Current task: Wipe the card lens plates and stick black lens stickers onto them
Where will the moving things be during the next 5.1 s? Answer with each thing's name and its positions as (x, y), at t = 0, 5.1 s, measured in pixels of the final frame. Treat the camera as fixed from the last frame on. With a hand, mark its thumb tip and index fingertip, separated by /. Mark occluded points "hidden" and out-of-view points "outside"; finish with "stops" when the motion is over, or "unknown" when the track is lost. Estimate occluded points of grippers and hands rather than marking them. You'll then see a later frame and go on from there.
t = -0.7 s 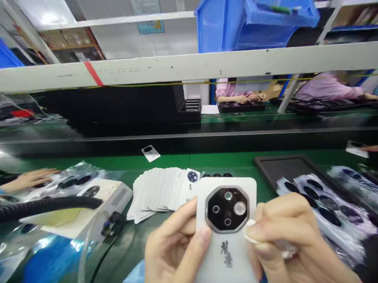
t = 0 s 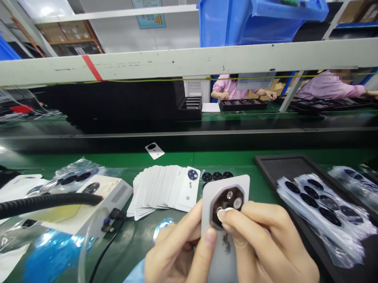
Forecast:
white card with octagonal lens plate: (224, 240) (209, 240)
left hand: (215, 226)/(204, 199) (194, 208)/(188, 189)

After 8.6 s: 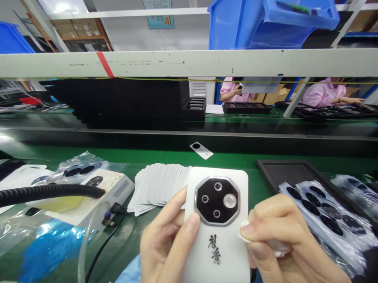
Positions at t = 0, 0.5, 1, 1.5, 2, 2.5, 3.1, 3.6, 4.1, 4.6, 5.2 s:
white card with octagonal lens plate: (216, 242) (217, 241) (219, 222) (222, 248) (225, 245) stops
small white wiping cloth: (260, 238) (266, 231) (266, 192) (250, 190) (237, 188) (236, 189) (236, 189) (237, 189) hidden hidden hidden
black octagonal lens sticker: hidden hidden hidden (210, 189) (210, 189) (209, 187) (212, 187) (206, 189) (215, 201) (224, 215) (224, 215)
left hand: (203, 206)/(195, 189) (201, 202)/(196, 183) (209, 190)/(196, 171) (221, 229)/(213, 205) (212, 187)/(208, 182) (207, 186)/(204, 183) (215, 190)/(212, 183) (201, 186)/(204, 179) (216, 208)/(214, 192) (223, 226)/(226, 206) (225, 228)/(227, 208)
right hand: (246, 228)/(242, 233) (262, 219)/(257, 222) (269, 176)/(260, 182) (248, 186)/(247, 184) (233, 188)/(233, 181) (231, 190)/(231, 183) (231, 189)/(231, 183) (232, 189)/(232, 183) (229, 227)/(231, 204) (230, 231)/(228, 208) (230, 231)/(228, 209)

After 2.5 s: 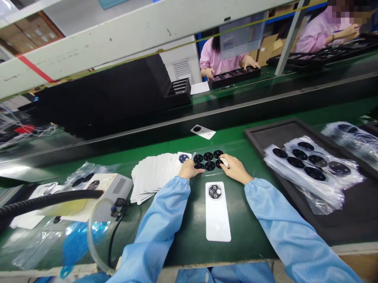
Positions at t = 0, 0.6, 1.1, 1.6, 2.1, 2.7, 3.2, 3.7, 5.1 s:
black octagonal lens sticker: (200, 167) (201, 166) (190, 168) (201, 178) (211, 187) (213, 187) stops
left hand: (199, 165)/(196, 164) (205, 167)/(202, 163) (186, 167)/(190, 161) (202, 183)/(200, 170) (213, 196)/(214, 180) (215, 197)/(215, 181) (215, 197)/(217, 182) (215, 196)/(215, 182) (215, 196)/(215, 179)
right hand: (219, 164)/(219, 158) (219, 164)/(220, 158) (220, 163)/(220, 158) (219, 196)/(219, 177) (220, 199)/(218, 181) stops

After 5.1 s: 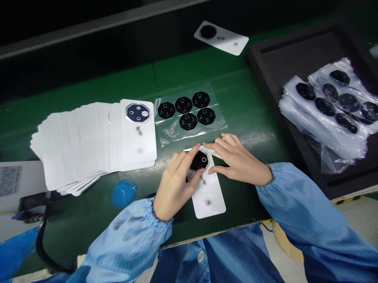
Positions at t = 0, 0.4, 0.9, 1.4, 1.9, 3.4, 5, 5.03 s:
right hand: (207, 170)/(203, 146) (208, 170)/(203, 145) (207, 169)/(203, 144) (208, 170)/(203, 145) (207, 171)/(203, 146) (210, 170)/(196, 161) (220, 138)/(220, 134) (220, 138)/(220, 134)

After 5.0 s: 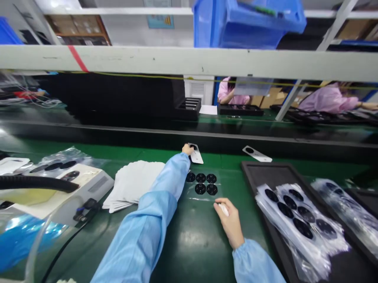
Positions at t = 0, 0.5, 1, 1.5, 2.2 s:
small white wiping cloth: (223, 209) (220, 211) (217, 213) (210, 219) (206, 217)
white card with octagonal lens plate: hidden (169, 186) (163, 179) (194, 249) (194, 247)
right hand: (214, 204)/(215, 203) (211, 206)/(212, 205) (210, 208)/(211, 208) (202, 221)/(205, 214) (196, 236)/(202, 209)

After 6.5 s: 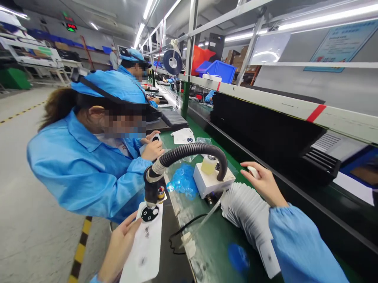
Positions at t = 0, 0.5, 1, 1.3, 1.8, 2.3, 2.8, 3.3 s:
small white wiping cloth: (253, 171) (219, 147) hidden hidden hidden hidden (219, 144) (218, 144)
white card with octagonal lens plate: (145, 242) (176, 250) (215, 260) (212, 277) (213, 275) (212, 273) stops
right hand: (247, 177)/(246, 171) (213, 156)/(210, 149) (211, 156)/(209, 152) (211, 156)/(212, 155) (212, 156)/(214, 154) (209, 156)/(214, 154) (215, 143)/(213, 143) (213, 149)/(214, 148)

